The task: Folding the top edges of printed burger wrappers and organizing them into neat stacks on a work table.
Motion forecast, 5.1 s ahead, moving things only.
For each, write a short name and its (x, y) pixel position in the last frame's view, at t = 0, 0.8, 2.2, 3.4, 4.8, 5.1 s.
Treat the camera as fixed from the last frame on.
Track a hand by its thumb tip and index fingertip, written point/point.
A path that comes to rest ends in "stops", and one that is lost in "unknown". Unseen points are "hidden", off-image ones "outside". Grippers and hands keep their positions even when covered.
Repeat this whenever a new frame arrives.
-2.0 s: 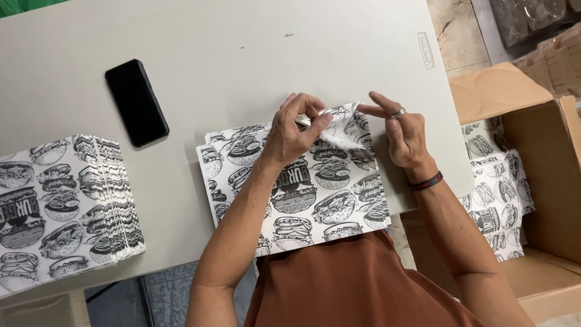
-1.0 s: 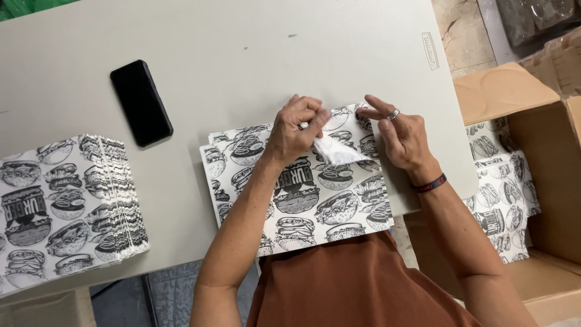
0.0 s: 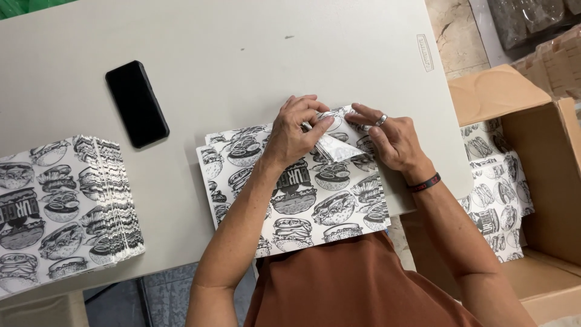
left hand: (333, 121)/(317, 134) (333, 121)/(317, 132) (333, 122)/(319, 141) (331, 115)/(318, 118) (334, 118)/(318, 132) (334, 119)/(317, 130)
right hand: (373, 128)/(353, 103) (383, 128)/(358, 102) (381, 122)/(362, 97) (389, 113)/(368, 89) (375, 121)/(356, 100) (376, 123)/(353, 99)

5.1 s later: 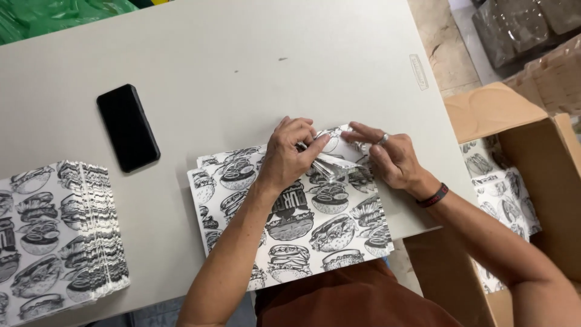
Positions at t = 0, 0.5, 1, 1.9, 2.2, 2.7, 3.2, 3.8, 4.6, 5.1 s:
left hand: (328, 141)/(311, 152) (330, 141)/(312, 156) (328, 140)/(315, 133) (328, 138)/(312, 152) (327, 140)/(312, 152) (329, 143)/(315, 151) (326, 147)/(323, 144) (324, 134)/(327, 130) (326, 134)/(315, 158) (324, 134)/(317, 145)
right hand: (373, 145)/(348, 121) (371, 144)/(352, 121) (386, 140)/(363, 115) (367, 151)/(345, 127) (390, 138)/(367, 114) (355, 140)/(353, 142) (354, 140)/(357, 144) (357, 150)/(352, 147) (369, 141)/(349, 122) (391, 143)/(363, 119)

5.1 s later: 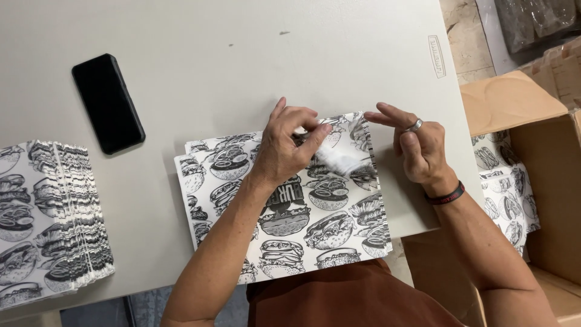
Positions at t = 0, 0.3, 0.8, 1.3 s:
left hand: (328, 126)/(319, 138) (329, 127)/(316, 151) (331, 129)/(320, 125) (327, 132)/(310, 147)
right hand: (402, 142)/(372, 111) (386, 137)/(363, 110) (394, 139)/(365, 112) (374, 141)/(359, 115)

